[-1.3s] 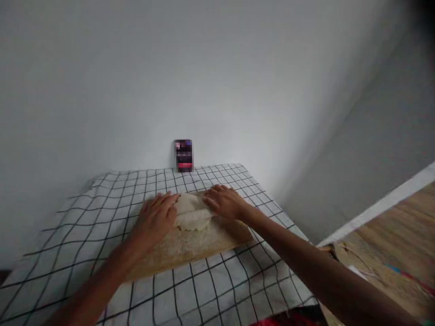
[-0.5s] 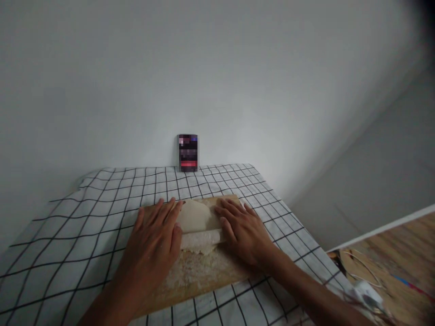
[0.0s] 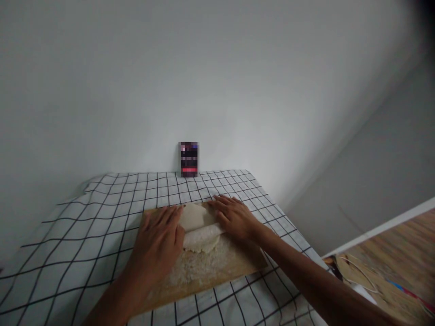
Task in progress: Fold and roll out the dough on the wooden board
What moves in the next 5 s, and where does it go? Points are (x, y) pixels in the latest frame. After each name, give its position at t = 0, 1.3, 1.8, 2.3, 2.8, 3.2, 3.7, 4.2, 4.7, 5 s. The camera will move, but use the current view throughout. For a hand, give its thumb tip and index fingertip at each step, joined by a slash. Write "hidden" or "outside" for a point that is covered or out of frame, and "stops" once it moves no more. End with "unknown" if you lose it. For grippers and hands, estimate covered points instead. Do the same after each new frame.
wooden rolling pin: (201, 235) (202, 239) (201, 240) (202, 251) (196, 229) (199, 230) (203, 250) (194, 231) (198, 233) (197, 236)
right hand: (216, 212)/(209, 202) (224, 230)/(216, 218) (224, 231)/(215, 217) (226, 245)/(220, 227) (215, 207)/(212, 201) (220, 217)/(214, 211) (225, 238)/(218, 219) (204, 202)/(202, 201) (206, 206)/(202, 206) (210, 212)/(205, 209)

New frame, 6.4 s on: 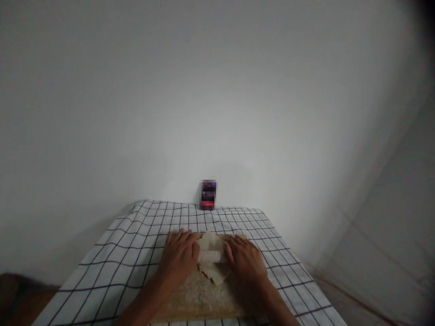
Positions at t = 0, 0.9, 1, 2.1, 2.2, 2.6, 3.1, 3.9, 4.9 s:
wooden rolling pin: (211, 256) (214, 260) (214, 258) (212, 252) (213, 254) (213, 248) (217, 255) (216, 256) (220, 261)
left hand: (194, 239)/(201, 234) (201, 254)/(202, 239) (201, 253)/(202, 239) (202, 243)/(203, 238) (203, 243)/(203, 239) (203, 239)/(201, 236) (209, 248)/(209, 242) (206, 239)/(206, 236) (211, 252)/(210, 242)
right hand: (226, 240)/(224, 244) (225, 243)/(223, 243) (222, 239)/(221, 240) (221, 233)/(220, 238) (224, 237)/(221, 240) (218, 225)/(218, 230) (228, 241)/(223, 241) (227, 253)/(222, 248) (231, 249)/(226, 248)

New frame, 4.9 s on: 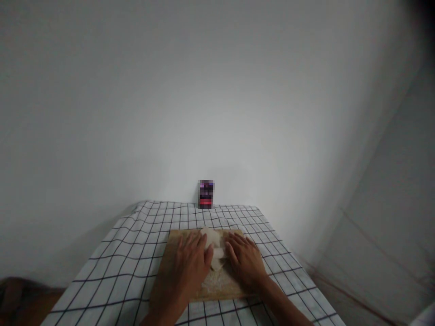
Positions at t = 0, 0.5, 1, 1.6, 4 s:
wooden rolling pin: (217, 254) (211, 239) (211, 238) (212, 250) (212, 247)
left hand: (209, 246)/(208, 237) (202, 226)/(200, 224) unknown
right hand: (228, 243)/(223, 242) (219, 219)/(220, 225) (218, 221)/(220, 228) (222, 242)/(224, 243) (224, 240)/(224, 244)

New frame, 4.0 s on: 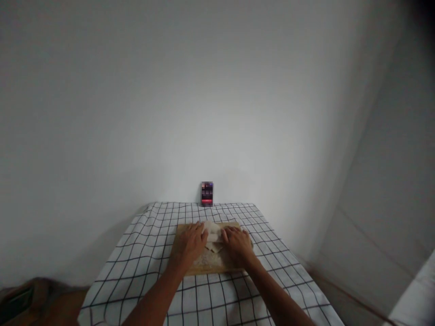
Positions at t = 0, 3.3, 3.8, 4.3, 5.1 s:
wooden rolling pin: (213, 237) (212, 245) (233, 205) (239, 202) (236, 203)
right hand: (223, 231)/(223, 235) (227, 251)/(231, 248) (237, 213)/(240, 227) (243, 213)/(243, 227) (242, 215)/(243, 228)

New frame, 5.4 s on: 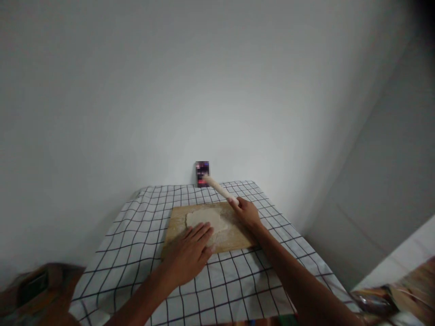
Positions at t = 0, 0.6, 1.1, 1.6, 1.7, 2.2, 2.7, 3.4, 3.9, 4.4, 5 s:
wooden rolling pin: (223, 192) (212, 226) (207, 214) (209, 221) (209, 222) (203, 211) (208, 214) (208, 218) (204, 207) (209, 214) (208, 217)
left hand: (211, 247)/(218, 232) (204, 219)/(205, 212) (195, 201)/(193, 205) (196, 210)/(200, 205) (196, 213)/(199, 209) (191, 195)/(189, 203) (193, 204)/(195, 205) (195, 209)/(197, 206) unknown
right hand: (229, 199)/(237, 210) (220, 220)/(225, 215) (209, 197)/(211, 200) (221, 213)/(218, 209) (220, 211)/(217, 207) (206, 188)/(208, 194) (216, 201)/(215, 200) (218, 203)/(215, 202) (212, 187)/(214, 192) (219, 206)/(218, 207) (217, 208)/(215, 202)

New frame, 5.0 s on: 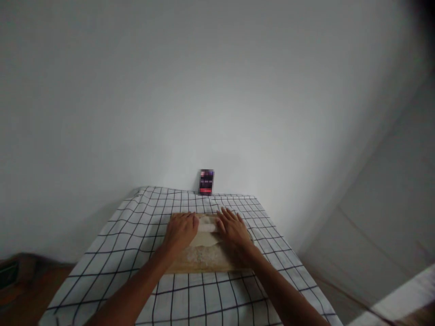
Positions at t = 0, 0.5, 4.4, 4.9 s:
wooden rolling pin: (207, 228) (202, 215) (227, 192) (211, 211)
left hand: (196, 218)/(197, 217) (191, 198)/(189, 203) (201, 213)/(201, 209) unknown
right hand: (218, 221)/(216, 213) (214, 198)/(215, 203) (234, 194)/(228, 211) (219, 207)/(228, 224)

